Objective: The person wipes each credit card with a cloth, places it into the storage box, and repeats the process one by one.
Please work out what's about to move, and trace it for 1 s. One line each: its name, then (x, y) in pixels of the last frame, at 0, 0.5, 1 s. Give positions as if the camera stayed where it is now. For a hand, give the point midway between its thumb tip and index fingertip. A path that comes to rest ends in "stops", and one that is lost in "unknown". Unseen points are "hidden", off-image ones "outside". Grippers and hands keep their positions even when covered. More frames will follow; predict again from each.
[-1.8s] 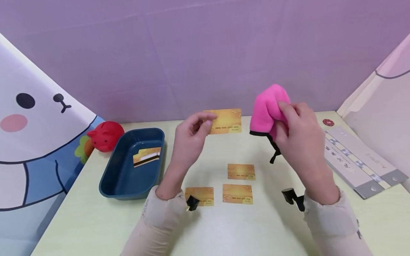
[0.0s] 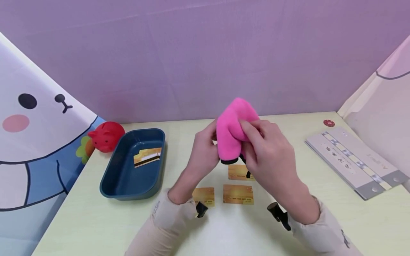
pink cloth with black trim: (234, 130) (242, 127) (264, 116)
left hand: (228, 131) (229, 130) (217, 123)
right hand: (242, 129) (250, 126) (273, 115)

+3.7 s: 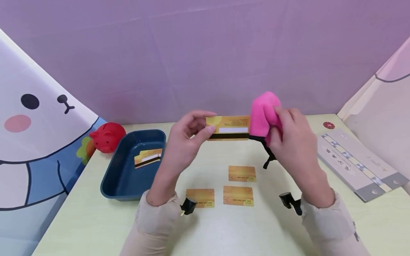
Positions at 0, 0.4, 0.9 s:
gold credit card: (227, 128) (199, 120) (142, 137)
left hand: (212, 122) (185, 114) (139, 128)

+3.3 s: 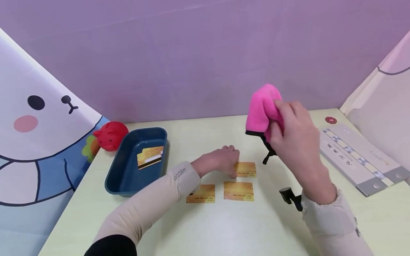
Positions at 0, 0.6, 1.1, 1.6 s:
gold credit card: (244, 169) (245, 163) (237, 129) (234, 119)
left hand: (235, 169) (237, 162) (228, 128) (223, 116)

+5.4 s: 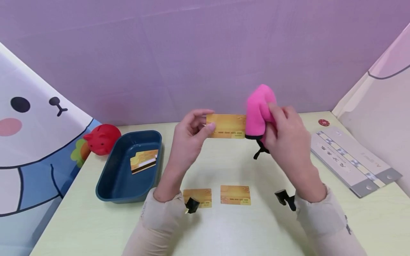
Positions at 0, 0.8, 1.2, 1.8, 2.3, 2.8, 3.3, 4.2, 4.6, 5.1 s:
pink cloth with black trim: (259, 114) (272, 111) (273, 110) (272, 112) (241, 124) (239, 126) (257, 118) (238, 129) (228, 134) (239, 127)
gold credit card: (226, 126) (218, 122) (222, 119) (219, 115) (222, 122) (226, 123) (231, 124) (218, 121) (253, 117) (221, 126)
left hand: (213, 118) (210, 124) (213, 125) (210, 119) (223, 122) (227, 128) (221, 121) (218, 119) (225, 129) (224, 126)
right hand: (267, 113) (280, 107) (282, 106) (281, 109) (250, 124) (244, 127) (266, 117) (246, 127) (233, 134) (244, 128)

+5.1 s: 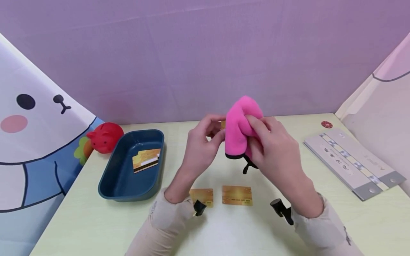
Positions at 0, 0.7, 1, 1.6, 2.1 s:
pink cloth with black trim: (241, 127) (253, 122) (256, 120) (271, 116) (270, 116)
gold credit card: (223, 126) (231, 127) (232, 127) (216, 131) (152, 130)
left hand: (226, 126) (223, 124) (222, 123) (201, 123) (145, 122)
right hand: (247, 128) (263, 120) (265, 119) (278, 114) (278, 114)

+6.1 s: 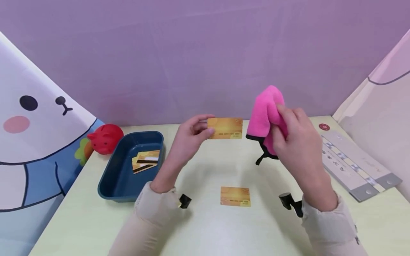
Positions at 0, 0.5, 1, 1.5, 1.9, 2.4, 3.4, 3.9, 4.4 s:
pink cloth with black trim: (265, 117) (264, 117) (233, 128) (228, 130) (237, 126) (256, 120) (247, 119) (229, 133) (248, 122)
gold credit card: (225, 128) (229, 124) hidden hidden hidden (231, 130) (225, 124) (254, 118) (226, 128)
left hand: (214, 124) (217, 118) (226, 128) (223, 128) (224, 129) (221, 124) (217, 120) (223, 130) (216, 123)
right hand: (274, 115) (273, 114) (240, 129) (231, 135) (240, 130) (264, 121) (256, 120) (234, 135) (256, 123)

